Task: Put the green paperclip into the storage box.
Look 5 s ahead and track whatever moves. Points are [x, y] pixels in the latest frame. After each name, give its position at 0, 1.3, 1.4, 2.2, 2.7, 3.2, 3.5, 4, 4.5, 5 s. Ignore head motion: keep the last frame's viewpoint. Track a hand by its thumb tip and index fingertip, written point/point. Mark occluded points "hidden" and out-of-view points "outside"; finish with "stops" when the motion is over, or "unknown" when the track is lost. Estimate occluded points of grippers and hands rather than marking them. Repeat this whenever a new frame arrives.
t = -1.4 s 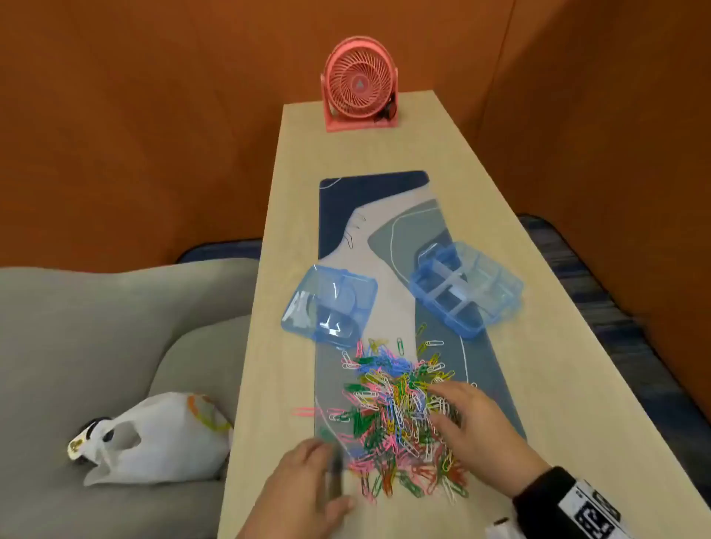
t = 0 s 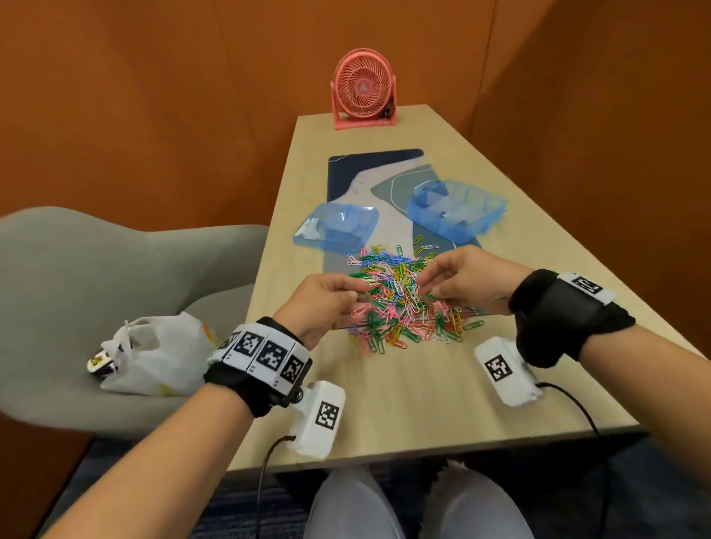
bunch of green paperclips: hidden [378, 307] [379, 306] [341, 327] [329, 329] [331, 328] [335, 330] [335, 328] [353, 326] [343, 334]
left hand: [354, 298]/[369, 291] [383, 294]/[394, 288] [382, 290]/[395, 287] [345, 310]/[356, 303] [330, 309]/[338, 302] [333, 308]/[341, 303] [340, 307]/[347, 302] [340, 306]/[346, 302] [347, 304]/[368, 303] [346, 313]/[354, 308]
right hand: [433, 294]/[419, 289] [418, 286]/[410, 277] [412, 290]/[404, 279] [410, 326]/[404, 326] [383, 325]/[375, 326] [394, 305]/[394, 306] [397, 299]/[385, 296] [387, 313]/[385, 313] [388, 293]/[372, 293] [412, 309]/[413, 319]

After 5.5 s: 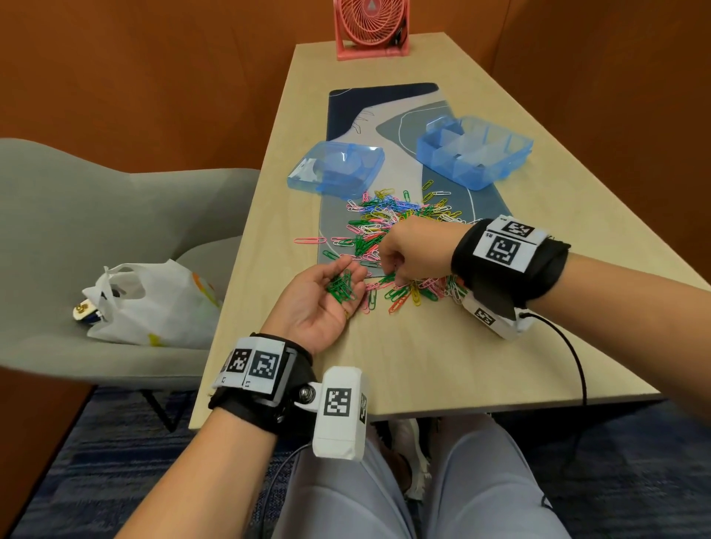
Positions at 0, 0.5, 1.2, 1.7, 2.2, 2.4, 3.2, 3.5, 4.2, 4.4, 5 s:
bunch of green paperclips: [341, 287] [340, 288] [352, 289] [326, 291] [329, 292] [327, 287] [336, 288] [336, 289] [352, 292] [353, 290] [348, 281]
left hand: [343, 263]/[354, 258] [346, 262]/[355, 258] [346, 263]/[364, 259] [325, 268]/[337, 262] [327, 270]/[341, 264] [325, 266]/[338, 260] [338, 268]/[350, 261] [338, 266]/[351, 260] [350, 269]/[368, 264] [352, 269]/[370, 264] [345, 263]/[362, 255]
right hand: [392, 281]/[383, 271] [391, 272]/[388, 274] [374, 254]/[377, 265] [382, 292]/[378, 296] [396, 295]/[386, 292] [393, 285]/[387, 290] [400, 289]/[394, 292] [400, 273]/[398, 276] [408, 289]/[406, 291] [412, 278]/[414, 286] [375, 228]/[363, 232]

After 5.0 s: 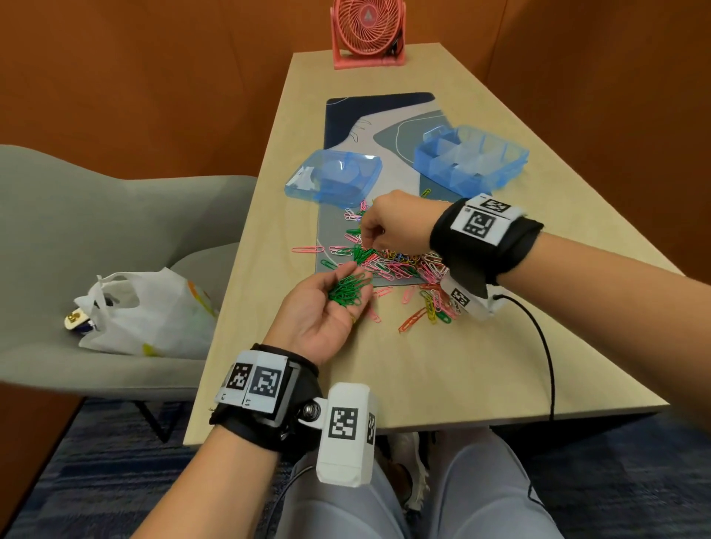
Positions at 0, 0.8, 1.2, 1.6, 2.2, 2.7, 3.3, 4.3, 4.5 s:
bunch of green paperclips: [347, 291] [310, 240] [323, 241] [334, 236] [313, 238] [315, 236] [332, 241] [301, 236] [303, 238]
left hand: [344, 273]/[361, 265] [305, 222]/[320, 215] [316, 224]/[333, 218] [327, 219]/[352, 216] [307, 224]/[320, 215] [310, 222]/[325, 214] [325, 225]/[341, 221] [292, 219]/[311, 214] [294, 220]/[312, 215]
right hand: [374, 238]/[362, 241] [360, 245]/[361, 255] [352, 202]/[349, 207] [348, 205]/[336, 203] [370, 245]/[363, 244] [366, 243]/[373, 244] [342, 208]/[329, 213] [370, 224]/[358, 233] [357, 243]/[354, 240]

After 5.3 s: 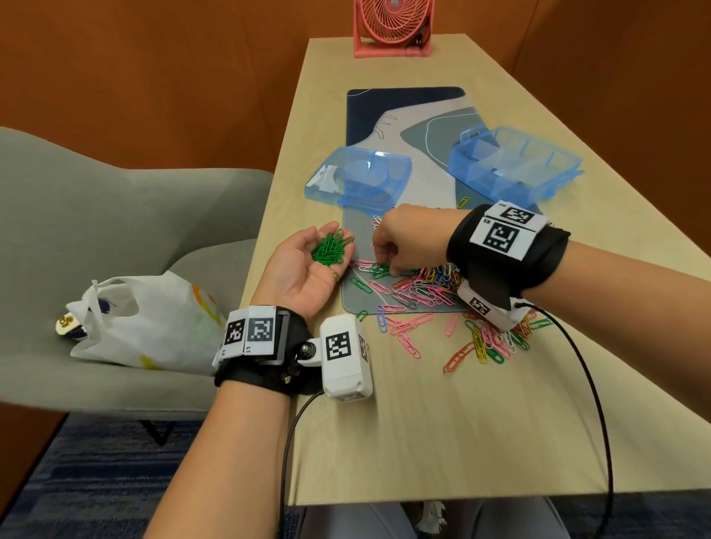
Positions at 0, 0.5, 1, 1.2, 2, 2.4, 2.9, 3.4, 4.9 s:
bunch of green paperclips: [329, 250] [330, 250] [336, 251] [345, 253] [326, 249] [313, 248] [312, 249] [319, 250] [339, 253]
left hand: [319, 228]/[341, 225] [320, 228]/[341, 225] [325, 228]/[348, 227] [331, 230]/[360, 230] [321, 228]/[336, 225] [305, 226]/[324, 221] [303, 227]/[323, 223] [311, 229]/[328, 228] [342, 245]/[356, 233]
right hand: [388, 269]/[378, 261] [391, 266]/[385, 262] [388, 233]/[387, 235] [363, 232]/[358, 226] [378, 266]/[370, 264] [379, 256]/[380, 269] [361, 280]/[361, 282] [365, 270]/[366, 266] [415, 281]/[410, 286]

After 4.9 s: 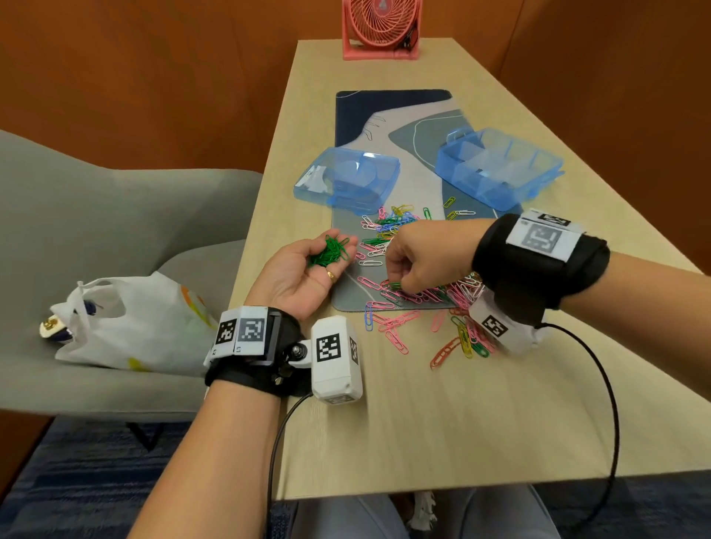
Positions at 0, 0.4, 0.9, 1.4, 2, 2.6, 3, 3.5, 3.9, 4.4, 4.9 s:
bunch of green paperclips: [328, 252] [325, 252] [331, 255] [331, 255] [333, 255] [342, 259] stops
left hand: [331, 244]/[345, 232] [321, 237]/[335, 233] [333, 240]/[343, 232] [332, 239]/[349, 232] [329, 237]/[350, 231] [339, 238]/[358, 235] [340, 240]/[363, 235] [333, 239]/[355, 234] [336, 237]/[360, 234] stops
right hand: [403, 279]/[398, 284] [397, 261]/[390, 263] [401, 264]/[403, 265] [402, 249]/[401, 246] [392, 268]/[400, 264] [376, 231]/[376, 231] [392, 222]/[381, 226] [383, 239]/[388, 240] [388, 223]/[375, 225] [397, 229]/[384, 236] [393, 250]/[387, 248]

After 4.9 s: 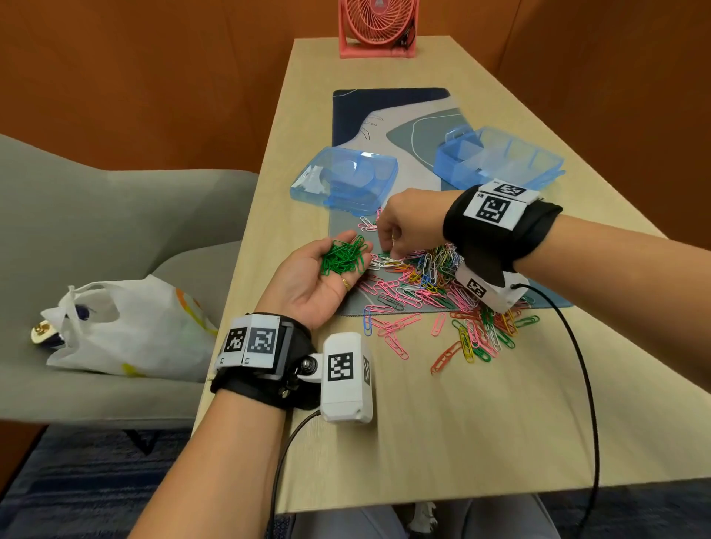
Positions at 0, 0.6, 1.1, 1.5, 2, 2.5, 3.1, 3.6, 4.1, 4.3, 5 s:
bunch of green paperclips: [342, 257] [354, 258] [382, 256] [383, 262] [384, 264] [384, 264] [391, 268] stops
left hand: [337, 240]/[359, 236] [347, 241]/[372, 238] [377, 237]/[401, 236] [376, 243]/[402, 243] [376, 243]/[403, 244] [376, 242]/[403, 243] [384, 249]/[413, 247] [382, 252]/[407, 248] stops
right hand: [392, 252]/[386, 249] [440, 234]/[427, 234] [446, 285]/[436, 288] [443, 303]/[449, 300] [455, 276]/[444, 269] [451, 238]/[433, 241] [431, 232]/[413, 230] [475, 323]/[465, 324] [468, 357]/[472, 338] [470, 346]/[481, 339] [467, 314]/[473, 318]

